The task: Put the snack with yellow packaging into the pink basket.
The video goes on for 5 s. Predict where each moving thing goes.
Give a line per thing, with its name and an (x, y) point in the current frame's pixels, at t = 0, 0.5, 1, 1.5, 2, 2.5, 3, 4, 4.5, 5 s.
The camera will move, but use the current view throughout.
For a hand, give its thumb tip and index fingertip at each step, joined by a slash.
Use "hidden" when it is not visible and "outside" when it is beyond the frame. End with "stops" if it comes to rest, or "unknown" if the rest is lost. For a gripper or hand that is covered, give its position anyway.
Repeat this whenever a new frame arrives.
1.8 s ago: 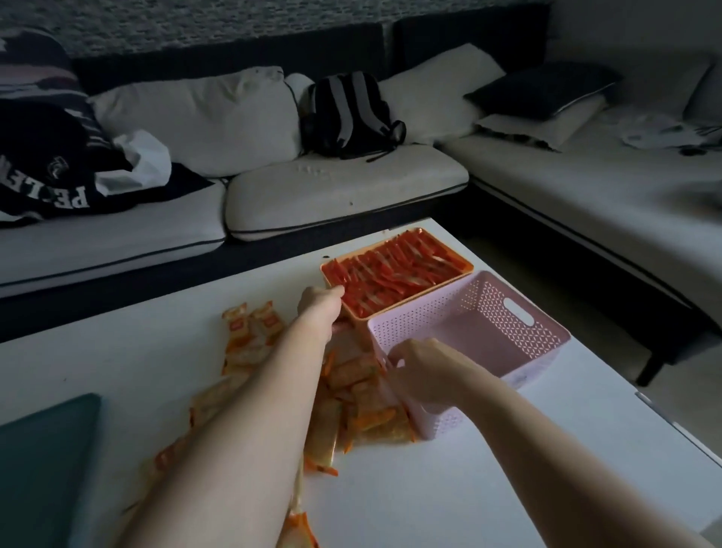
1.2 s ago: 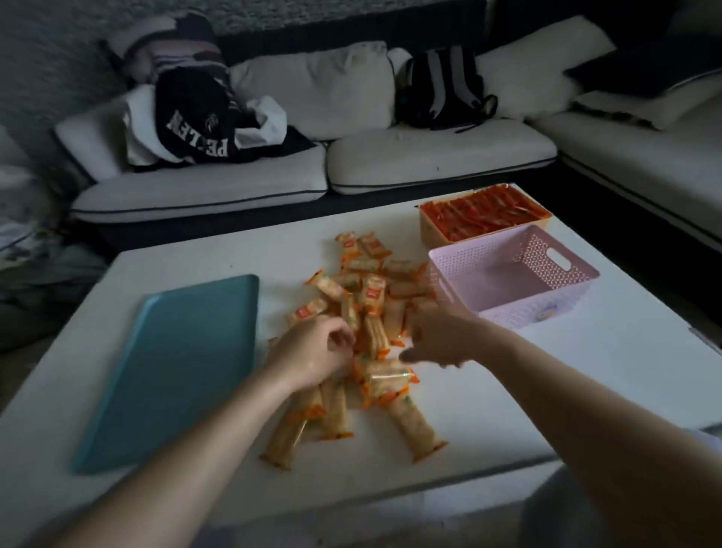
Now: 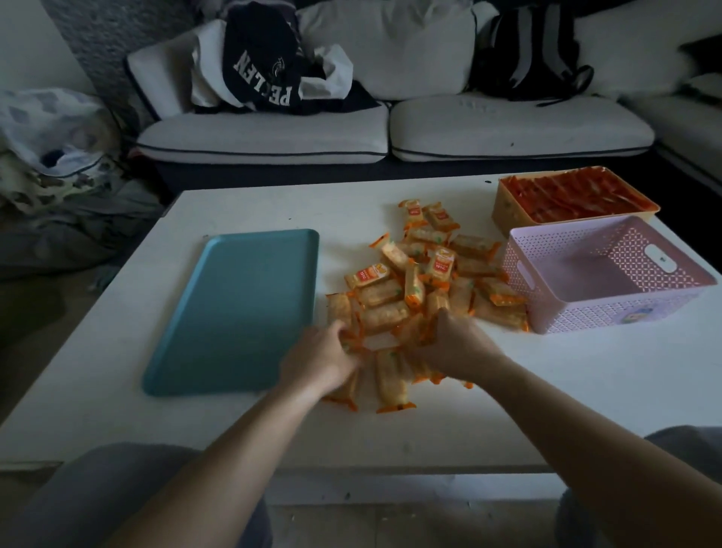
bunch of yellow snack packets: (391, 371) (399, 374) (371, 316) (374, 322) (382, 329) (601, 223) (592, 275) (571, 301) stops
left hand: (381, 354)/(354, 336) (389, 335)/(368, 341) (371, 313)/(356, 305) (370, 342)/(347, 313) (373, 316)/(370, 329) (618, 195)/(569, 214) (538, 297)/(547, 282) (516, 286)/(518, 272) (515, 290)/(522, 265) (517, 289)/(508, 264)
right hand: (407, 347)/(424, 333) (381, 351)/(395, 353) (369, 316)/(387, 298) (393, 344)/(388, 307) (383, 312)/(389, 329) (605, 199)/(598, 218) (630, 280)/(636, 287) (533, 292)/(522, 292) (511, 326)/(510, 313) (544, 290)/(551, 289)

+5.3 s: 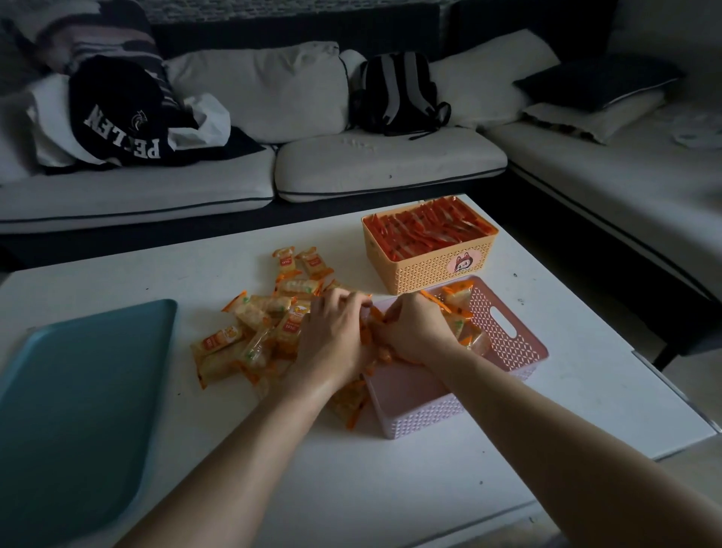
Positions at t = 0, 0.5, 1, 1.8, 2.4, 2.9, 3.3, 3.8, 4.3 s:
bunch of yellow snack packets: (412, 339) (409, 344) (407, 343) (379, 340) (383, 346) (383, 352) (387, 353) (385, 363) (387, 356)
left hand: (372, 344)/(369, 303) (379, 333)/(372, 316) (376, 342)/(373, 318) (384, 358)/(377, 315) (383, 360)/(381, 336) (377, 365)/(376, 343) (389, 369)/(381, 313) (374, 322)/(394, 316) (388, 339)/(398, 315)
right hand: (376, 322)/(386, 336) (412, 317)/(412, 311) (421, 308)/(418, 310) (379, 353)/(385, 344) (426, 296)/(431, 291) (432, 305)/(415, 294) (415, 332)/(388, 330) (403, 354)/(385, 342) (397, 351)/(391, 343)

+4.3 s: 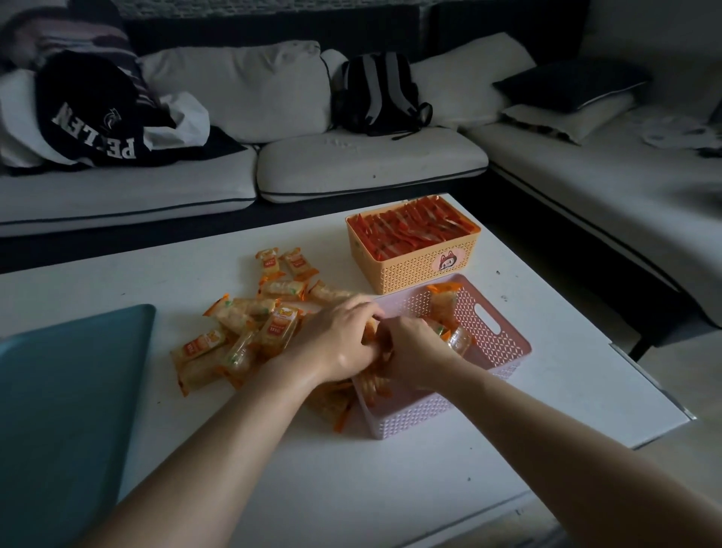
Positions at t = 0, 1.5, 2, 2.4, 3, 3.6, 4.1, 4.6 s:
left hand: (374, 339)/(384, 315) (376, 355)/(385, 323) (369, 342)/(379, 321) (386, 376)/(384, 342) (372, 360)/(370, 322) (379, 334)/(406, 305) (399, 372)/(393, 350) (395, 372)/(383, 312)
right hand: (384, 351)/(378, 342) (422, 330)/(419, 328) (385, 372)/(402, 369) (406, 358)/(402, 369) (431, 322)/(428, 323) (438, 337)/(408, 360) (402, 359)/(398, 348) (401, 340)/(406, 329)

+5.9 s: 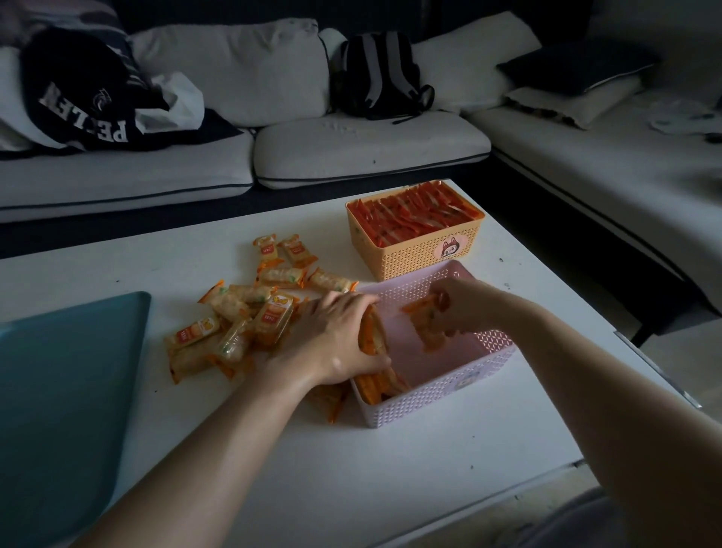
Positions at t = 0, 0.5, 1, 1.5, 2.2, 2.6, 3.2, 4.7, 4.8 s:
bunch of yellow snack packets: hidden hidden (264, 365) (264, 365) (256, 372) (230, 375) (241, 366) (221, 373) (218, 376)
left hand: (392, 358)/(379, 293) (398, 355)/(382, 274) (342, 323)/(329, 282) (329, 333)/(316, 295) (235, 439)/(237, 420) (174, 423)/(183, 366) (220, 352)/(213, 331) (209, 429)/(201, 363) (207, 412)/(188, 371)
right hand: (433, 327)/(433, 319) (398, 325)/(402, 319) (404, 334)/(403, 301) (387, 313)/(384, 291) (281, 422)/(292, 370) (266, 420)/(281, 362) (225, 396)/(240, 361) (218, 372)/(219, 329) (219, 379)/(226, 331)

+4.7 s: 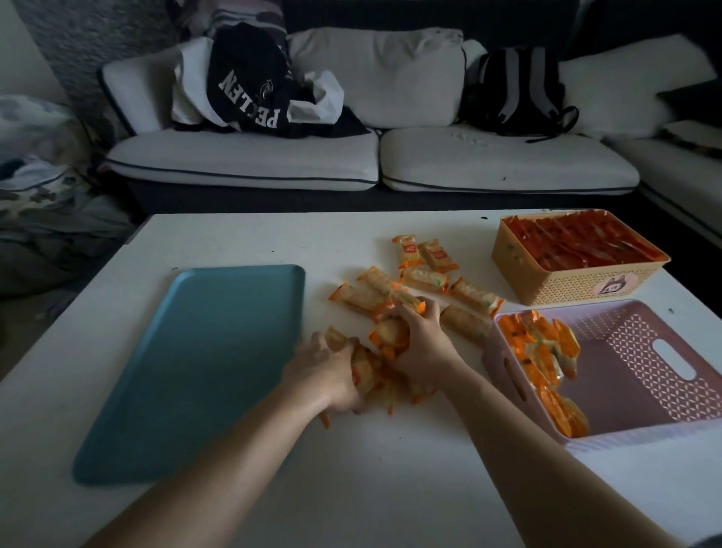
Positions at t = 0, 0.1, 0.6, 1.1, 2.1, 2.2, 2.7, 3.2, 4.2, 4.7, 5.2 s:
bunch of yellow snack packets: (377, 359) (374, 361) (388, 365) (487, 293) (619, 374) (608, 372) (606, 384) (582, 370) (599, 374) (600, 374) (593, 367)
left hand: (366, 409)/(355, 345) (366, 392)/(346, 349) (385, 372)/(377, 356) (491, 306)/(492, 281) (613, 331)/(608, 334) (579, 343)/(598, 348) (569, 359)/(583, 363) (570, 393)/(559, 344) (565, 399)/(562, 351) (569, 392)/(575, 351) (570, 387)/(582, 351)
right hand: (381, 358)/(383, 317) (382, 364)/(388, 320) (397, 371)/(401, 336) (513, 298)/(514, 259) (647, 322)/(639, 305) (619, 383)/(600, 344) (633, 348)/(593, 329) (603, 381)/(569, 347) (627, 335)/(601, 365) (614, 383)/(612, 381) (599, 388)/(600, 397)

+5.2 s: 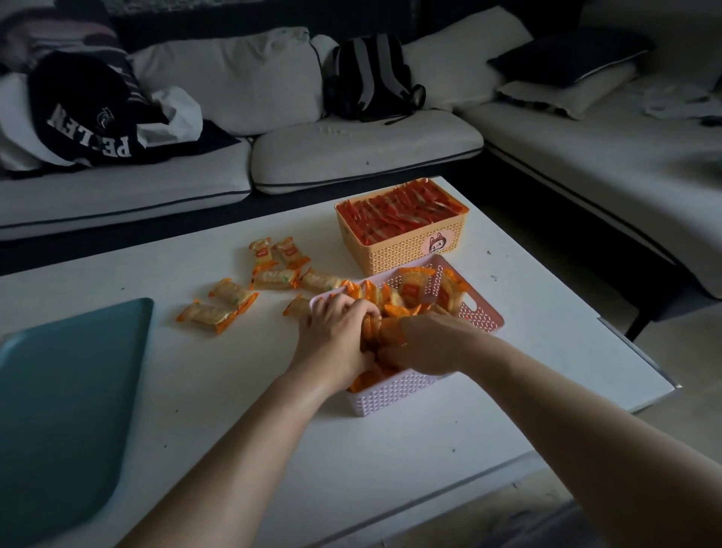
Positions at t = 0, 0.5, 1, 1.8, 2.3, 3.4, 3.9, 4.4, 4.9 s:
bunch of yellow snack packets: (388, 323) (388, 321) (388, 321) (397, 333) (402, 330) (409, 331) (411, 327) (405, 332) (405, 333)
left hand: (371, 346)/(378, 312) (380, 358)/(375, 346) (378, 356)/(392, 336) (393, 344)/(384, 307) (385, 346)/(408, 340) (425, 347)/(419, 317) (415, 335)/(422, 337) (391, 295)/(394, 275) (411, 292)/(405, 280)
right hand: (385, 341)/(394, 347) (383, 340)/(396, 341) (387, 352)/(396, 359) (417, 329)/(392, 327) (444, 327)/(430, 338) (420, 320)/(424, 330) (436, 303)/(433, 290) (443, 269)/(434, 264) (419, 273)/(416, 266)

